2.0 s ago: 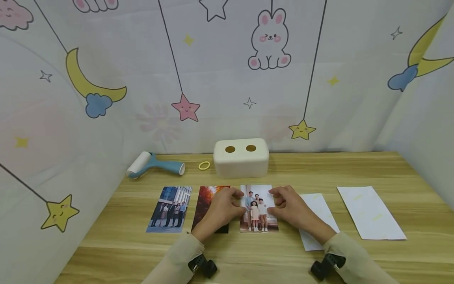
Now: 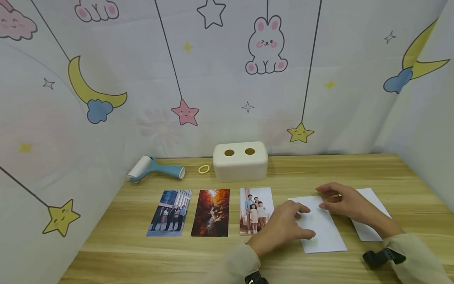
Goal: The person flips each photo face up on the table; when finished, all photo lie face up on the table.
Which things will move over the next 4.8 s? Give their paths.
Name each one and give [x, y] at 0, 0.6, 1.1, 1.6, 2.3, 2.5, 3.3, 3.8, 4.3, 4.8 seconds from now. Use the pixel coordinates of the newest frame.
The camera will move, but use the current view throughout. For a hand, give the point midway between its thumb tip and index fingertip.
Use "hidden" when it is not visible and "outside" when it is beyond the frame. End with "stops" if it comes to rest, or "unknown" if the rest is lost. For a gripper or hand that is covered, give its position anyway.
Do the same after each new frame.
blue sunset landscape photo: [316, 223] [316, 223] [316, 223] [318, 222] [317, 222] [318, 222] [316, 220] [310, 221] [309, 220] [310, 212]
left hand: [307, 222] [308, 231] [309, 232] [308, 232] [307, 233] [309, 234] [308, 223] [305, 209] [301, 209] [297, 201]
right hand: [311, 196] [311, 198] [315, 198] [316, 202] [322, 210] [322, 207] [317, 205] [307, 206] [303, 206] [304, 202]

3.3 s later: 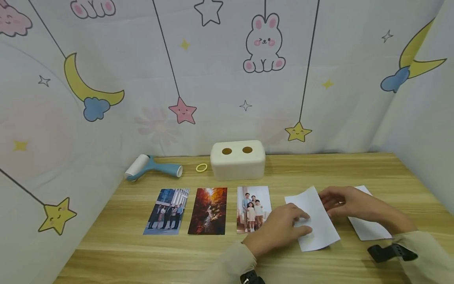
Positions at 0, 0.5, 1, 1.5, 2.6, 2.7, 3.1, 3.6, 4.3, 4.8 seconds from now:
blue sunset landscape photo: [312, 219] [306, 220] [305, 218] [307, 211] [303, 199] [302, 200] [301, 204] [300, 206] stops
left hand: [304, 222] [301, 207] [297, 208] [294, 199] [282, 192] [281, 194] [280, 200] [279, 202] stops
right hand: [314, 204] [304, 205] [300, 205] [301, 201] [308, 188] [307, 189] [304, 195] [302, 198] stops

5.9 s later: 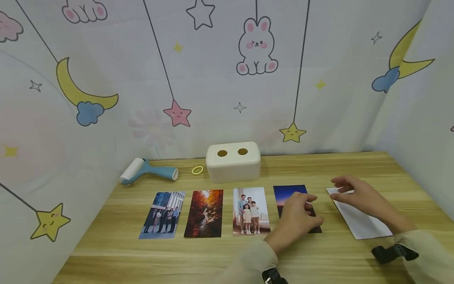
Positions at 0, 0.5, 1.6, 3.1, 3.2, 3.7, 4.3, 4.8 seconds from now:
pink sky photo with silhouettes: [360, 211] [360, 211] [359, 209] [353, 202] [351, 202] [346, 204] [346, 197] [349, 194]
left hand: [314, 208] [338, 216] [342, 222] [345, 205] [345, 204] [342, 198] [340, 195] [335, 195]
right hand: [324, 187] [344, 187] [360, 192] [352, 191] [350, 193] [344, 197] [343, 191] [350, 187]

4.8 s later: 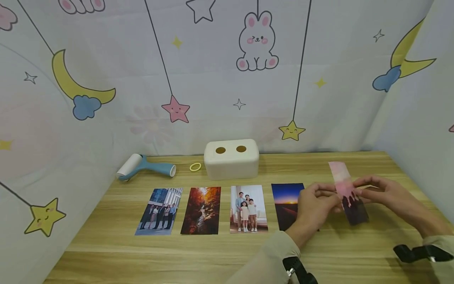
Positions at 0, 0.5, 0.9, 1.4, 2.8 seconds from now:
pink sky photo with silhouettes: [348, 193] [345, 200] [343, 204] stops
left hand: [333, 194] [326, 197] [324, 201] [320, 204] [309, 195]
right hand: [349, 187] [347, 191] [344, 195] [343, 196] [345, 193]

